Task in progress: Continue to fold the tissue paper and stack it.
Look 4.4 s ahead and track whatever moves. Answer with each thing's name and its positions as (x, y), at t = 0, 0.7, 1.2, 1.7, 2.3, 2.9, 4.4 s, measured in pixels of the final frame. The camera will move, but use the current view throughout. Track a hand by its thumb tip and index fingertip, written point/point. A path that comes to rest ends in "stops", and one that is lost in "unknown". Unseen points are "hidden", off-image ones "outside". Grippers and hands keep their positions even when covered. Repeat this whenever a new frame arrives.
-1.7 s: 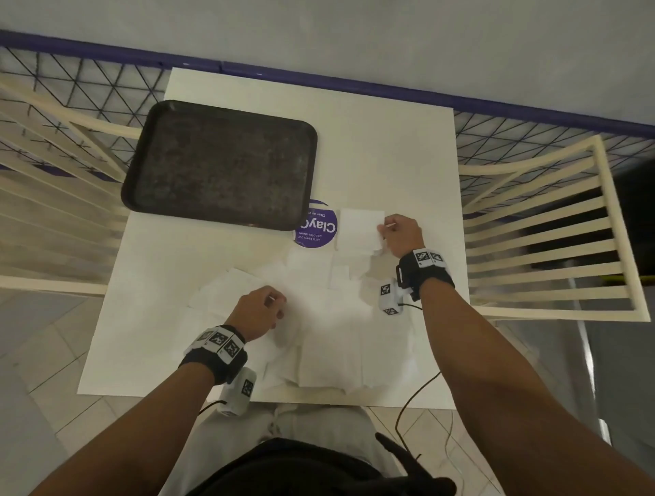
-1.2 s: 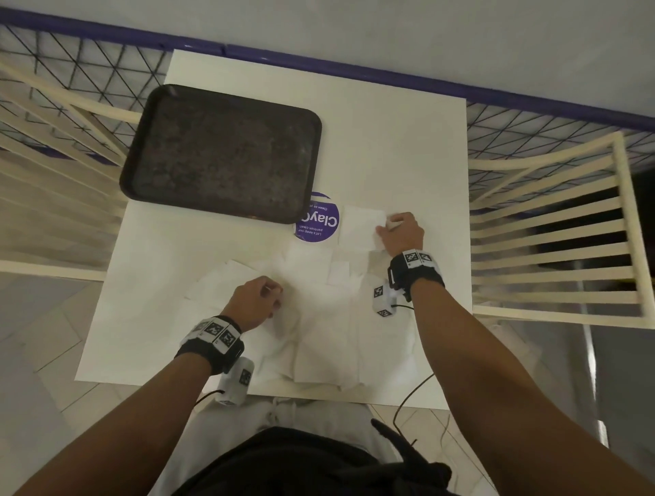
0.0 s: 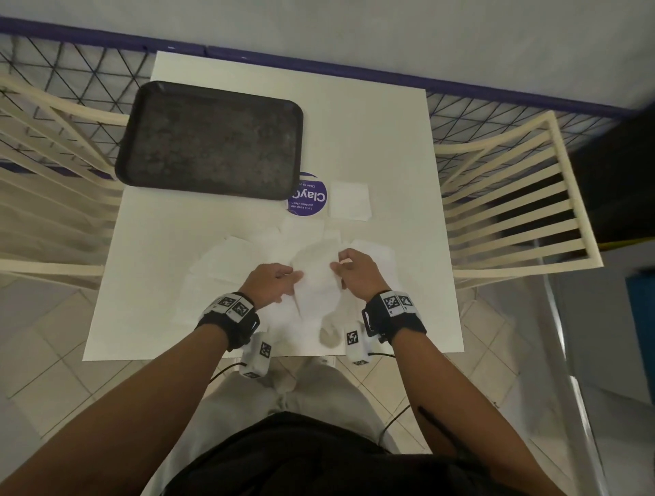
white tissue paper: (316, 278) (303, 266) (303, 275) (302, 283) (294, 279) (294, 265) (351, 199)
left hand: (301, 272)/(295, 277) (288, 261)/(288, 259) (276, 270)/(288, 263) (281, 262)/(285, 261) (276, 254)/(277, 257) (272, 239)/(275, 240) (271, 249)/(278, 252)
right hand: (332, 264)/(337, 265) (322, 260)/(329, 259) (336, 264)/(321, 261) (320, 257)/(315, 252) (309, 256)/(310, 259) (307, 263)/(314, 266) (364, 199)/(370, 200)

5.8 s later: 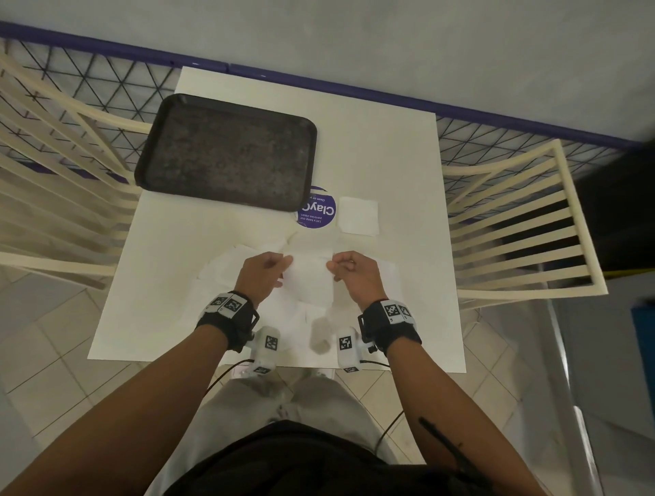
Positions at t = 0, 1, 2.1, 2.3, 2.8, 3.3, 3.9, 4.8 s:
white tissue paper: (310, 266) (310, 272) (299, 287) (297, 290) (295, 286) (288, 283) (294, 271) (359, 214)
left hand: (289, 257)/(288, 265) (279, 263)/(278, 273) (277, 262)/(282, 264) (283, 264)/(282, 258) (284, 260)/(288, 266) (270, 252)/(272, 257) (270, 243)/(270, 246) (272, 256)/(276, 259)
right hand: (330, 264)/(334, 262) (329, 264)/(331, 265) (324, 265)/(318, 263) (320, 272)/(317, 260) (303, 265)/(306, 266) (304, 264)/(308, 268) (306, 265)/(312, 269) (376, 213)/(378, 215)

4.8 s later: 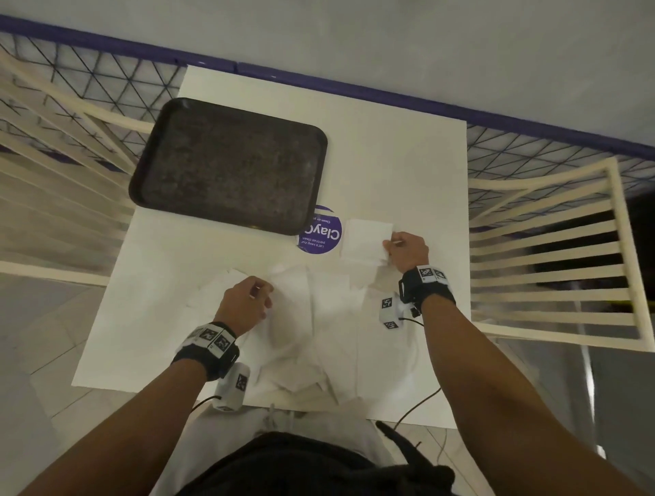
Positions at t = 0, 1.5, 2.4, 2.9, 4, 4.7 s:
white tissue paper: (335, 329) (284, 299) (282, 318) (279, 335) (276, 327) (353, 242)
left hand: (266, 287)/(269, 291) (263, 271)/(254, 257) (259, 313)/(264, 308) (264, 305)/(267, 302) (254, 291)/(258, 293) (268, 296)/(272, 301)
right hand: (386, 241)/(388, 243) (302, 292)/(309, 298) (315, 316)/(309, 314) (310, 313)/(308, 302) (299, 299)/(302, 300) (371, 247)/(373, 247)

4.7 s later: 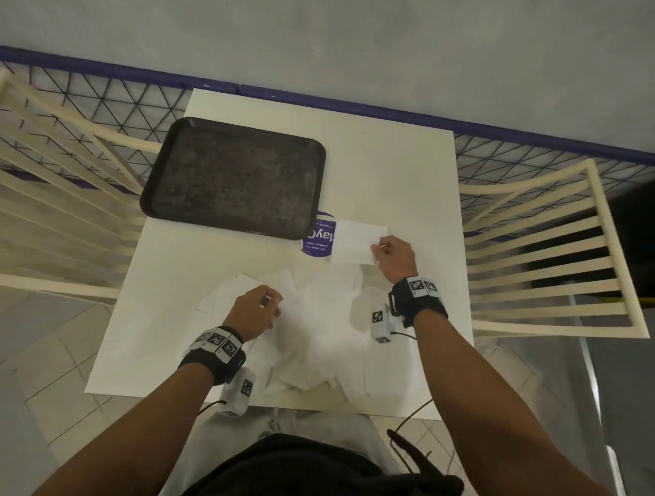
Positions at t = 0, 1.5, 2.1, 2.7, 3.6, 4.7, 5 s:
white tissue paper: (336, 322) (336, 322) (311, 319) (294, 298) (297, 316) (294, 302) (298, 293)
left hand: (276, 296)/(280, 301) (278, 314)/(284, 317) (302, 321)/(287, 312) (278, 289)/(275, 297) (288, 298)/(290, 296) (275, 280)/(278, 283) (277, 273)/(278, 273)
right hand: (372, 247)/(374, 248) (340, 310)/(346, 297) (330, 289)/(331, 288) (304, 305)/(316, 271) (309, 298)/(308, 285) (306, 281)/(312, 285) (314, 287)/(320, 286)

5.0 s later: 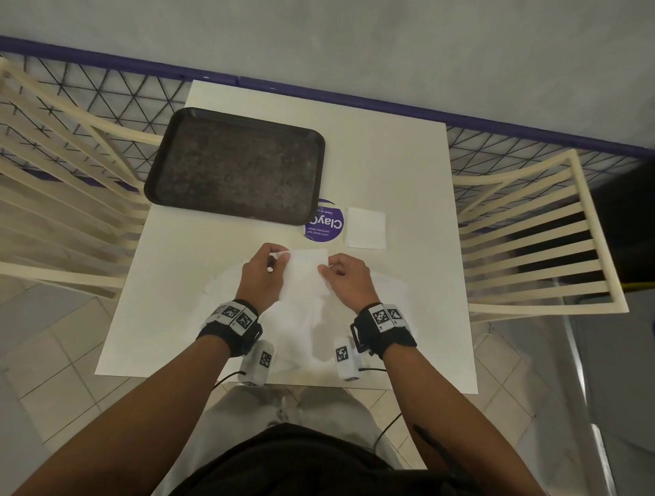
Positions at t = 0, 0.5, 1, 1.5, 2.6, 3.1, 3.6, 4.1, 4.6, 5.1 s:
white tissue paper: (305, 273) (365, 225) stops
white tissue paper: hidden hidden hidden hidden (372, 317) (371, 298) (367, 303) (359, 302) (355, 315) (344, 312)
left hand: (285, 253)/(285, 254) (285, 267)/(287, 272) (283, 263)/(287, 267) (290, 268)/(294, 272) (324, 308)/(328, 307) (358, 295)/(346, 303) (351, 290)/(347, 297) (334, 297)/(342, 294) (321, 301)/(340, 294) (340, 288)/(340, 290)
right hand: (320, 266)/(326, 265) (381, 222)/(384, 224) (378, 226)/(386, 225) (371, 244)/(372, 244) (389, 309)/(393, 308) (385, 288)/(392, 287) (375, 293)/(377, 293) (377, 298)/(379, 291) (370, 296)/(370, 288) (346, 289)/(349, 286)

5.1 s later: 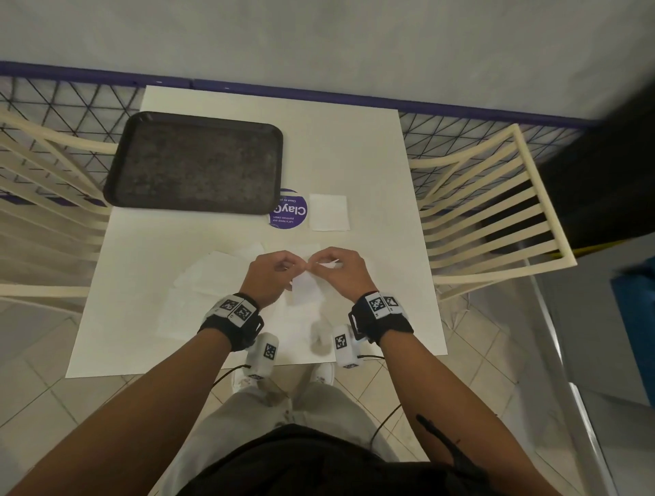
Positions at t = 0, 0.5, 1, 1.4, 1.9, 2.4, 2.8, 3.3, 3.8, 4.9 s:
white tissue paper: (307, 285) (307, 282) (307, 265) (330, 212) stops
white tissue paper: hidden hidden hidden hidden hidden hidden (325, 295) (320, 293) (311, 266) (304, 282)
left hand: (302, 264)/(303, 266) (291, 257)/(292, 260) (285, 244)/(287, 245) (283, 261)/(288, 265) (278, 266)/(284, 269) (284, 264)/(290, 267) (299, 283)/(301, 287) (304, 280)/(297, 286) (298, 270)/(291, 279) (288, 259)/(290, 258)
right hand: (307, 264)/(311, 261) (325, 258)/(326, 261) (318, 266)/(326, 272) (343, 216)/(350, 223) (340, 214)/(344, 214) (345, 220)/(348, 221) (344, 276)/(345, 276) (343, 279)/(345, 278) (329, 261)/(335, 257) (325, 262)/(319, 255)

